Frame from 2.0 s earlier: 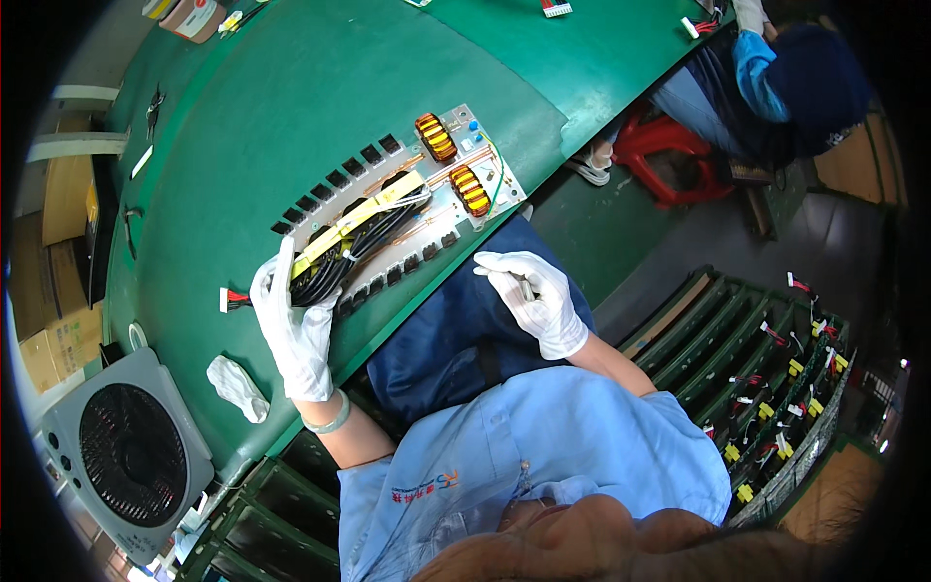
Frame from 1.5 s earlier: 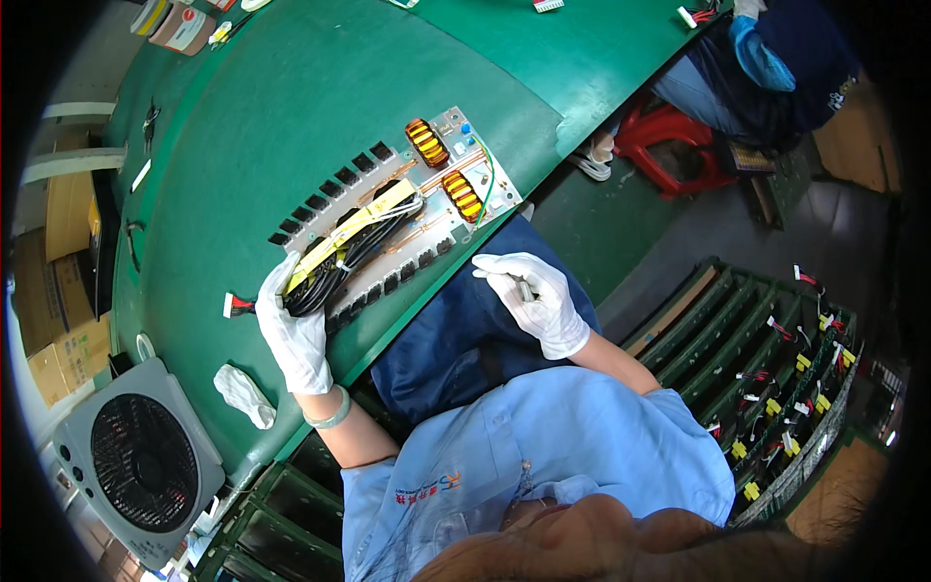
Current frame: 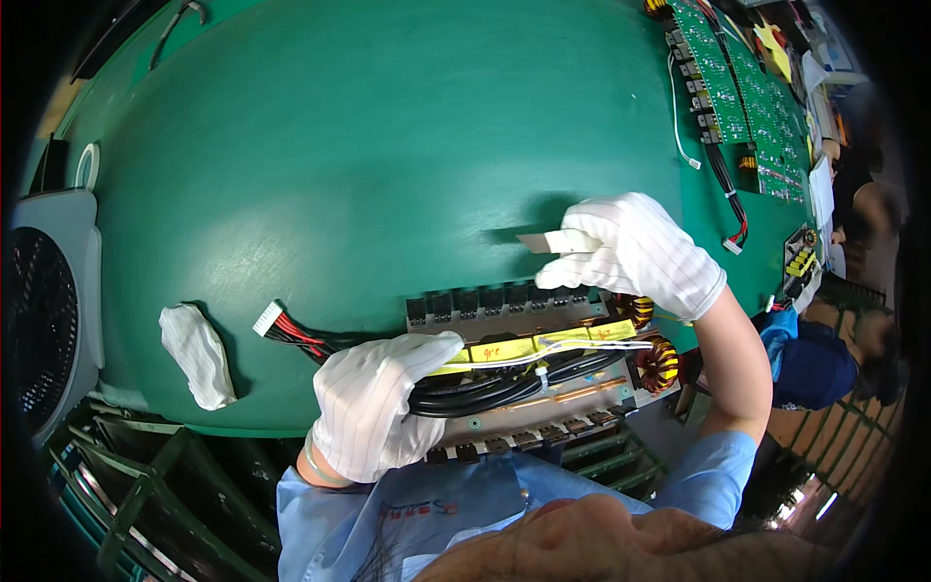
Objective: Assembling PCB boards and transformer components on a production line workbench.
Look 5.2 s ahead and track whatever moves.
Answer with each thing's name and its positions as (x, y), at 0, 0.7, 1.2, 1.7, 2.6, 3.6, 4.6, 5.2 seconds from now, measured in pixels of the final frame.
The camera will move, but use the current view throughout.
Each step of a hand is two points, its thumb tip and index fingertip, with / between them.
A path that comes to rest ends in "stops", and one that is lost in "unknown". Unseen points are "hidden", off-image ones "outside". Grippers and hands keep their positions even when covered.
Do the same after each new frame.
circuit board with yellow transformers, coils and cable: (531, 364) (520, 370) (518, 371) (520, 369) (531, 348) (523, 295) (540, 323) (535, 318)
small blade with white taped handle: (545, 242) (468, 259) (433, 230) (418, 264) hidden (670, 289) (659, 343) (657, 339)
left hand: (444, 387)/(444, 341) (449, 401)/(448, 350) (457, 403)/(438, 375) (450, 378)/(420, 364) (428, 355)/(422, 351) (337, 381)/(304, 371) (502, 440)/(512, 428) (541, 402)/(542, 366)
right hand: (566, 265)/(588, 256) (493, 273)/(522, 260) (434, 256)/(489, 239) (438, 284)/(469, 258) (654, 329)/(678, 310) (644, 274)/(672, 263) (632, 310)/(682, 302) (639, 305)/(675, 299)

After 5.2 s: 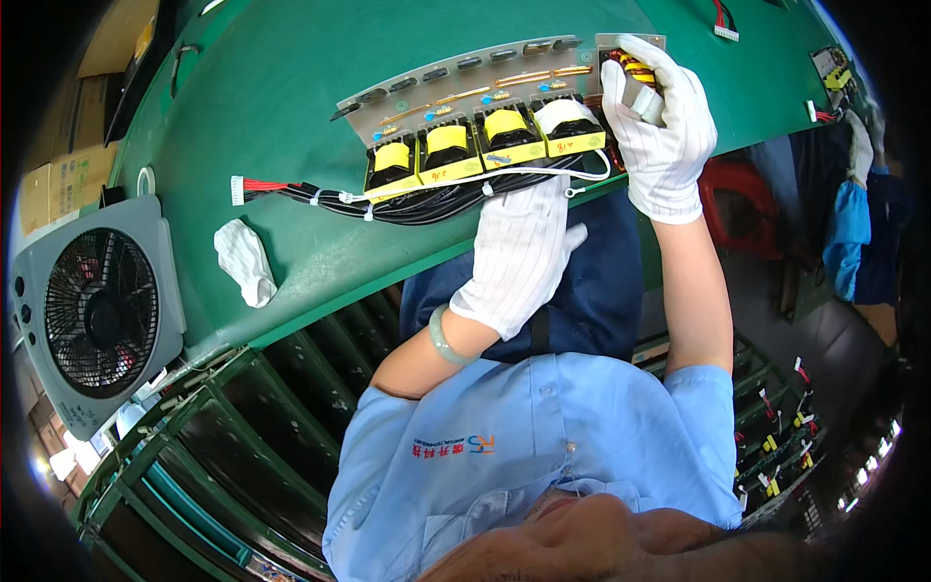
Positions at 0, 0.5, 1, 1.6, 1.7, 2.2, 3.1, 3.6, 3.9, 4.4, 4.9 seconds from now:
circuit board with yellow transformers, coils and cable: (495, 116) (502, 127) (499, 116) (504, 113) (509, 109) (498, 104) (499, 100) (497, 106) (489, 105) (491, 148) (504, 142)
small blade with white taped handle: (647, 103) (661, 119) (646, 72) (639, 46) (639, 43) (581, 22) (550, 17) (568, 25) (564, 20) (540, 30) (546, 34)
left hand: (576, 240)/(559, 193) (570, 285)/(575, 259) (508, 263)/(524, 243) (516, 305)/(537, 279) (519, 306)/(531, 281) (474, 229)/(415, 167) (531, 105)/(499, 40) (505, 218)/(428, 89) (504, 185)/(448, 78) (424, 135)/(427, 65) (490, 75)/(520, 51)
right hand: (608, 77)/(627, 45) (624, 76)/(639, 54) (604, 54)/(621, 29) (603, 45)/(627, 23) (603, 42)/(626, 23) (573, 44)/(586, 31) (555, 43)/(578, 36) (566, 50)/(586, 39) (566, 47)/(584, 38) (553, 49)/(563, 40) (551, 56)/(566, 46)

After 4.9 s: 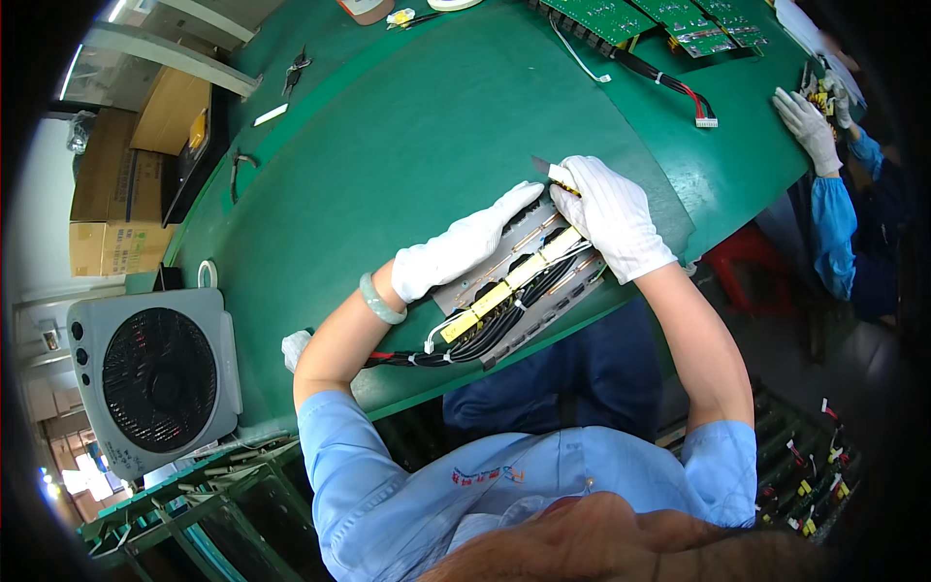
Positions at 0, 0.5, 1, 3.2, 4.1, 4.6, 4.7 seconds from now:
circuit board with yellow transformers, coils and cable: (527, 274) (529, 270) (526, 272) (514, 175) (546, 191) stops
small blade with white taped handle: (553, 172) (563, 167) (554, 168) (722, 348) (697, 275) (603, 185) (604, 184)
left hand: (509, 232)/(533, 191) (462, 208)/(505, 186) (478, 298)/(499, 225) (431, 227)/(432, 183) (537, 324)/(534, 304) (466, 313)/(460, 317) (467, 314)/(460, 318)
right hand: (558, 192)/(570, 180) (563, 188)/(575, 176) (559, 186)/(571, 178) (726, 337)/(724, 307) (675, 266)/(689, 232) (596, 209)/(616, 166) (596, 208)/(617, 166)

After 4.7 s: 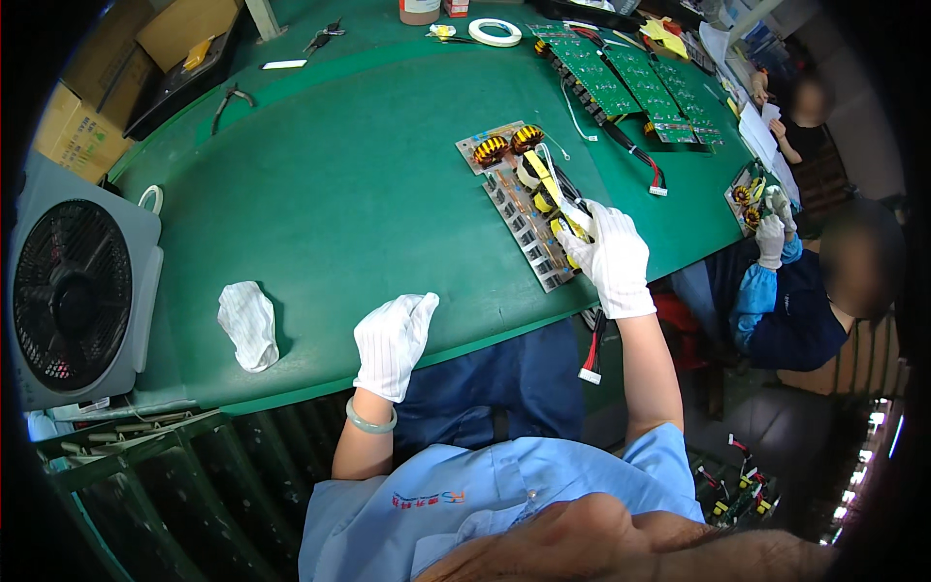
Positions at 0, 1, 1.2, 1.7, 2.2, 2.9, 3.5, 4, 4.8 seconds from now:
circuit board with yellow transformers, coils and cable: (531, 201) (516, 263) (516, 266) (520, 267) (522, 267) (531, 274) (546, 266) (674, 265) (695, 217)
small blade with white taped handle: (575, 215) (577, 295) (577, 289) (606, 296) (592, 304) (582, 354) (603, 295) hidden hidden
left hand: (433, 300)/(423, 305) (411, 297)/(412, 301) (409, 296)/(411, 296) (408, 296)/(411, 292) (408, 297)/(409, 293) (400, 301)/(404, 298) (393, 294)/(398, 295) (401, 289)/(404, 290) (404, 264)/(407, 265)
right hand: (563, 233)/(589, 203) (571, 305)/(585, 266) (569, 318)/(585, 266) (581, 338)/(608, 281) (586, 321)/(606, 288) (577, 352)/(595, 321) (593, 312)/(614, 289) (691, 310)/(712, 299) (699, 213)/(707, 194)

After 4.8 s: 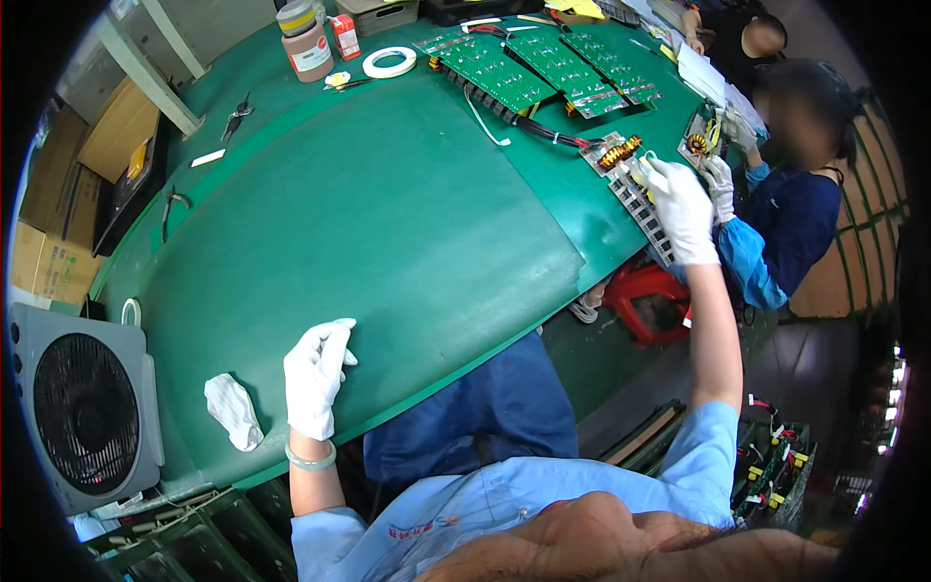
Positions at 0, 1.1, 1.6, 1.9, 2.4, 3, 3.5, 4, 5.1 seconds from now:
green circuit board with solder strips and cable: (489, 74) (417, 152) (369, 283) (369, 283) (373, 275) (385, 280) (397, 305) stops
small blade with white taped handle: hidden (407, 276) (408, 421) (568, 287) (554, 186) (499, 157) (530, 204) (527, 202) (547, 205)
left hand: (343, 332)/(350, 329) (336, 301)/(342, 299) (228, 371)/(221, 351) (306, 362)/(284, 336) (333, 338)/(306, 312) (305, 330)/(294, 301) (302, 338)/(292, 311) (300, 335)/(291, 311) (309, 344)/(300, 315)
right hand: (649, 182)/(651, 160) (419, 268)/(419, 256) (397, 421)/(363, 388) (529, 281)/(515, 270) (531, 187)/(520, 183) (474, 173)/(453, 177) (498, 212)/(471, 218) (495, 213)/(472, 223) (510, 207)/(484, 212)

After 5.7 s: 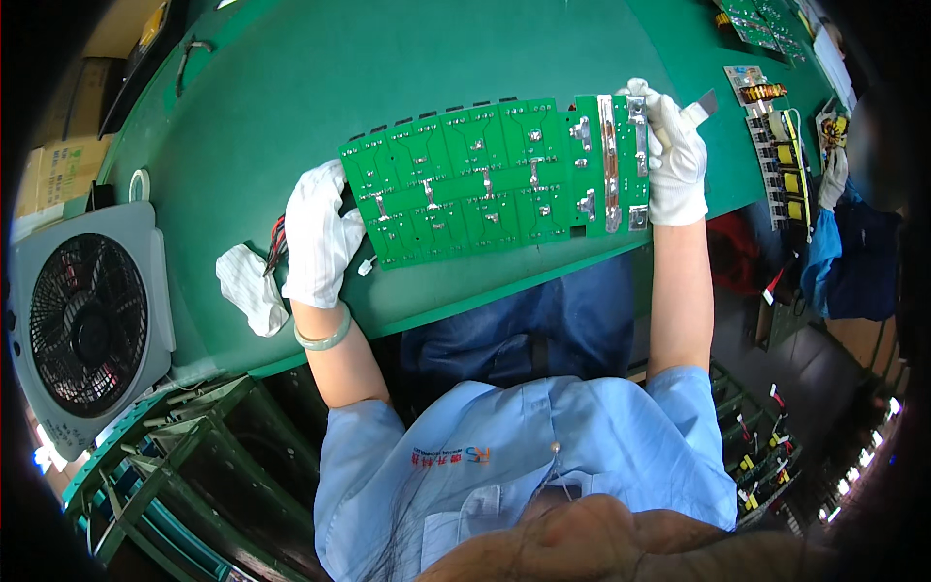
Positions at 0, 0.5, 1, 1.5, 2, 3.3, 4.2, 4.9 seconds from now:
small blade with white taped handle: (698, 109) (701, 107) (700, 105) (710, 226) (704, 299) (668, 247) (683, 219) (651, 209)
crumpled white cloth glove: (252, 288) (252, 288) (252, 288) (231, 283) (214, 278) (197, 284) stops
left hand: (365, 202)/(357, 170) (365, 203)/(359, 166) (375, 199)/(367, 164) (286, 252)/(260, 229) (226, 291)/(216, 263) (391, 197)/(380, 172) (392, 196)/(388, 160) (387, 193)/(382, 156)
right hand: (665, 95)/(626, 87) (665, 95)/(629, 84) (665, 88)/(627, 79) (755, 158)/(728, 134) (689, 286)/(685, 297) (642, 252)/(643, 226) (651, 205)/(659, 199) (650, 228)/(661, 216)

